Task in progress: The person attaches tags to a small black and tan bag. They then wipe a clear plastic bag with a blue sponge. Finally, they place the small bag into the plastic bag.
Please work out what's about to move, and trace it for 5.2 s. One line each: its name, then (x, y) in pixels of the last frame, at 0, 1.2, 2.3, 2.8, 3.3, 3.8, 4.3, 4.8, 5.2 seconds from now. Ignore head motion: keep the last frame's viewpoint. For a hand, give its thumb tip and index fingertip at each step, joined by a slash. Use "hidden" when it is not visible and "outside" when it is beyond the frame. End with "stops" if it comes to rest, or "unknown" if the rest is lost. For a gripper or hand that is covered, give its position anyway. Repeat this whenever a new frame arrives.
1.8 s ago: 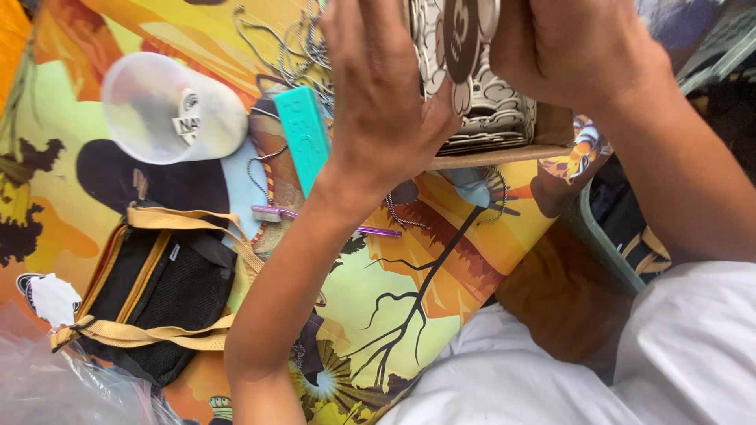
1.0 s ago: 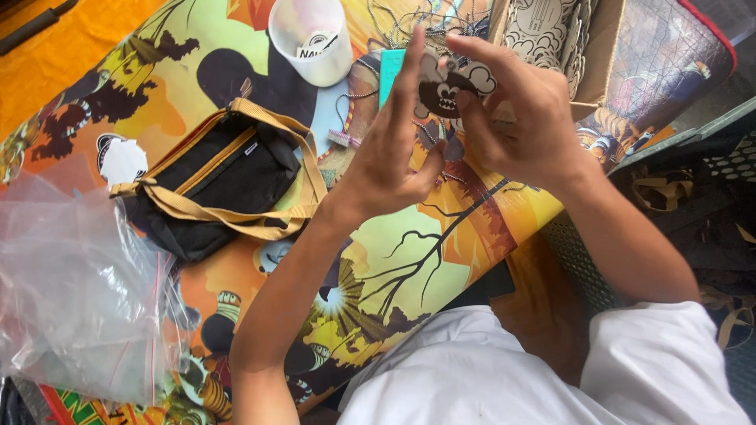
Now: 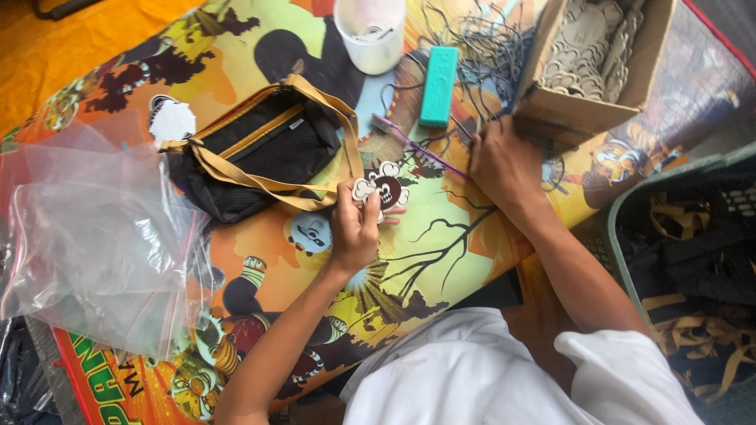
bear-shaped brown and white tag: (383, 190) (348, 196) (207, 153) (194, 145) (194, 141) (191, 142) (193, 139) stops
short metal ball chain: (472, 138) (384, 154) (202, 142) (195, 142) (189, 141) (196, 147) stops
left hand: (375, 195)/(372, 183) (343, 203)/(335, 172) (219, 160)/(189, 146) (194, 154)/(192, 144) (194, 156)/(194, 145) (193, 156)/(192, 144) (197, 153)/(195, 141) stops
right hand: (472, 137)/(485, 140) (396, 143)/(392, 139) (212, 140)/(186, 128) (197, 140)/(188, 132) (198, 148)/(185, 136) (197, 150)/(192, 143) (200, 146)/(199, 148) (197, 141)/(200, 152) (200, 139)/(205, 151)

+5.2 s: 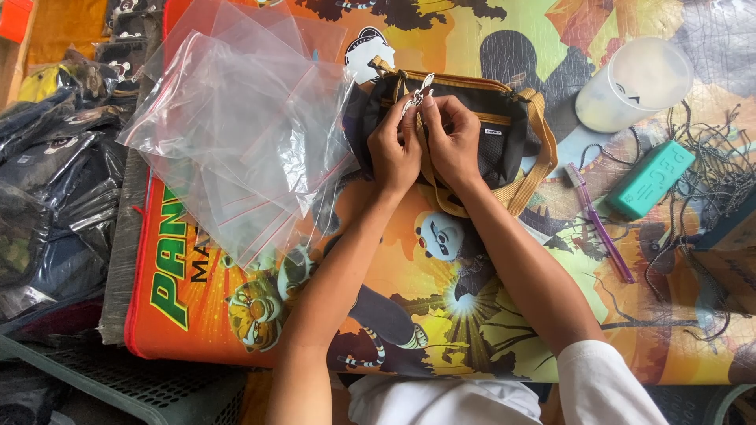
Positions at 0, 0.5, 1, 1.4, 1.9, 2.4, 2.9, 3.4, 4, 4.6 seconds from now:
bear-shaped brown and white tag: (419, 93) (422, 92) (422, 93) (421, 92) (422, 91) (423, 91) (423, 92) (427, 92) (433, 89) (429, 107)
left hand: (410, 105)/(415, 93) (409, 106)/(418, 92) (403, 105)/(419, 93) (400, 105)/(416, 94) (401, 105)/(415, 95) (400, 105)/(416, 94) (403, 105)/(418, 93) (408, 104)/(420, 92) (418, 113)/(425, 94) (419, 114)/(432, 95)
right hand: (426, 97)/(417, 109) (425, 99)/(417, 109) (422, 98)/(418, 105) (428, 98)/(421, 101) (427, 100)/(422, 107) (425, 99)/(420, 107) (429, 97)/(418, 105) (426, 98)/(418, 107) (429, 99)/(433, 99) (433, 100)/(432, 81)

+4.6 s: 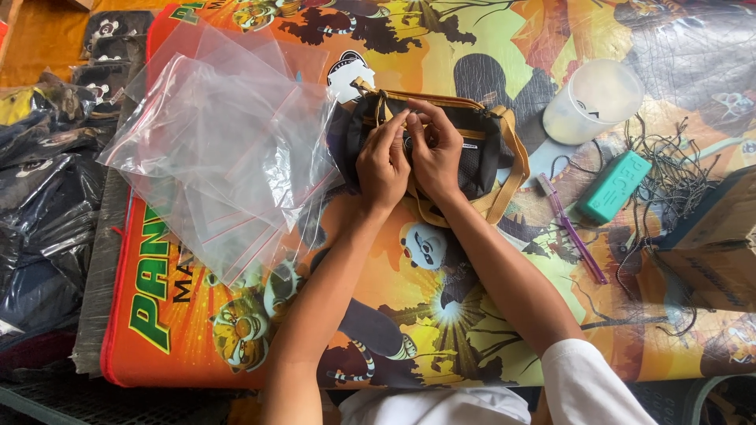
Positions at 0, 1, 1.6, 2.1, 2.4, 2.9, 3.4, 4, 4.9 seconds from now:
bear-shaped brown and white tag: (408, 122) (402, 120) (399, 122) (397, 116) (395, 112) (388, 115) (386, 114) (374, 120) (346, 114)
left hand: (399, 128)/(410, 111) (394, 127)/(402, 110) (395, 129)/(399, 121) (400, 126)/(402, 116) (388, 126)/(392, 110) (384, 126)/(391, 114) (380, 125)/(387, 115) (382, 129)/(393, 116) (354, 119)/(373, 97)
right hand: (411, 115)/(410, 98) (408, 118)/(413, 93) (410, 117)/(400, 105) (414, 116)/(405, 109) (410, 116)/(403, 111) (410, 117)/(402, 111) (417, 114)/(409, 108) (427, 110)/(417, 103) (419, 112)/(410, 114)

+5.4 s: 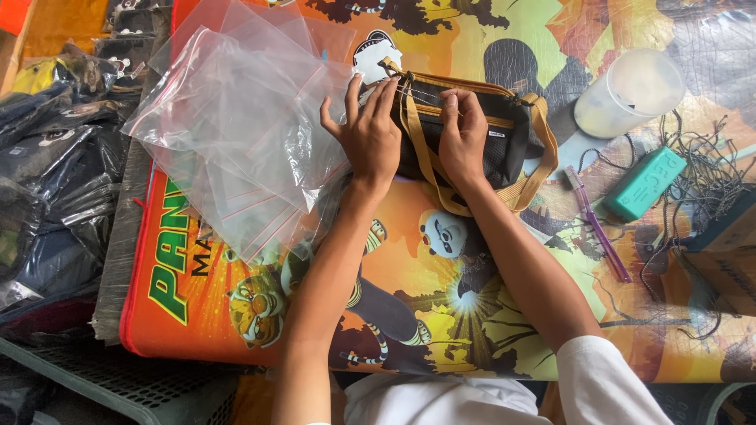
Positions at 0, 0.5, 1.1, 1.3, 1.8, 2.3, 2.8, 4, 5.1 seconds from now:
bear-shaped brown and white tag: (372, 94) (366, 96) (366, 105) (366, 105) (366, 105) (366, 105) (366, 105) (366, 105) (424, 111)
left hand: (378, 101)/(394, 78) (370, 101)/(388, 78) (426, 114)/(438, 84) (425, 116)/(432, 88) (409, 105)/(417, 102) (408, 104)/(415, 103) (402, 102)/(411, 101) (405, 104)/(413, 101) (380, 102)/(378, 78)
right hand: (452, 97)/(442, 99) (452, 97)/(443, 99) (441, 99)/(434, 103) (440, 101)/(432, 103) (430, 104)/(435, 89) (430, 104)/(427, 102) (448, 98)/(434, 92) (428, 106)/(428, 95) (502, 83)/(490, 87)

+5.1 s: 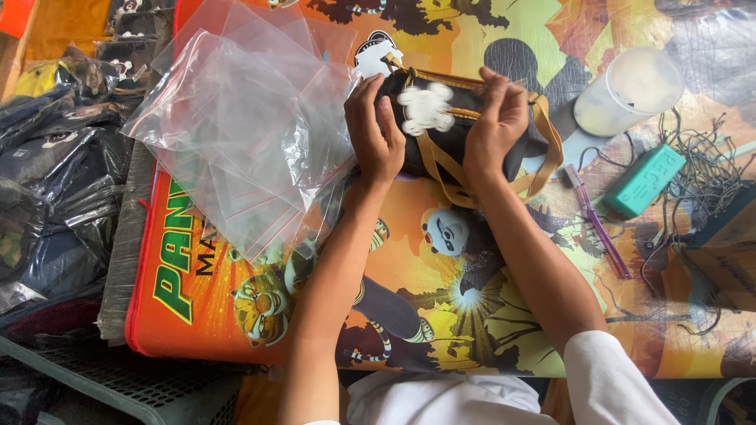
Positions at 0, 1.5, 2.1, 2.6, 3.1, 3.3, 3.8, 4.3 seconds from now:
bear-shaped brown and white tag: (425, 109) hidden (514, 122) (503, 107) stops
small black and tan bag: (451, 128) (459, 157) (455, 144) (453, 128) stops
left hand: (382, 100)/(380, 77) (410, 115)/(424, 99) (418, 111)/(422, 102) (409, 82)/(407, 84) (405, 85)/(406, 85) (411, 84)/(411, 82) (406, 78)/(407, 76) (402, 85)/(405, 78)
right hand: (502, 81)/(491, 85) (444, 130)/(443, 123) (433, 98)/(432, 92) (428, 83)/(423, 77) (426, 90)/(424, 60) (425, 88)/(424, 80) (429, 82)/(427, 84) (419, 83)/(418, 82)

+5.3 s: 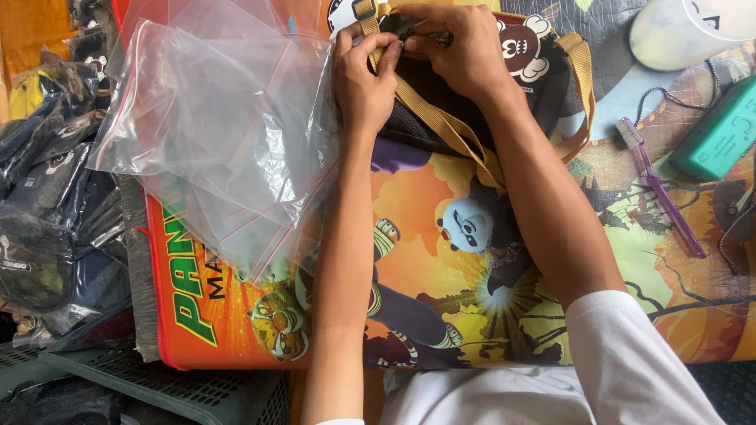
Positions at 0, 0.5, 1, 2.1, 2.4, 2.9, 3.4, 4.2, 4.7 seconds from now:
left hand: (395, 43)/(396, 41) (421, 52)/(404, 40) (408, 44)/(406, 39) (397, 43)/(395, 45) (400, 45)/(397, 43) (401, 45)/(397, 44) (393, 51)/(391, 47) (389, 43)/(394, 46) (403, 44)/(398, 40)
right hand: (408, 42)/(401, 8) (421, 35)/(408, 34) (418, 31)/(412, 29) (408, 45)/(402, 13) (403, 49)/(410, 41) (404, 50)/(414, 46) (417, 54)/(412, 52) (415, 45)/(412, 35) (422, 40)/(412, 37)

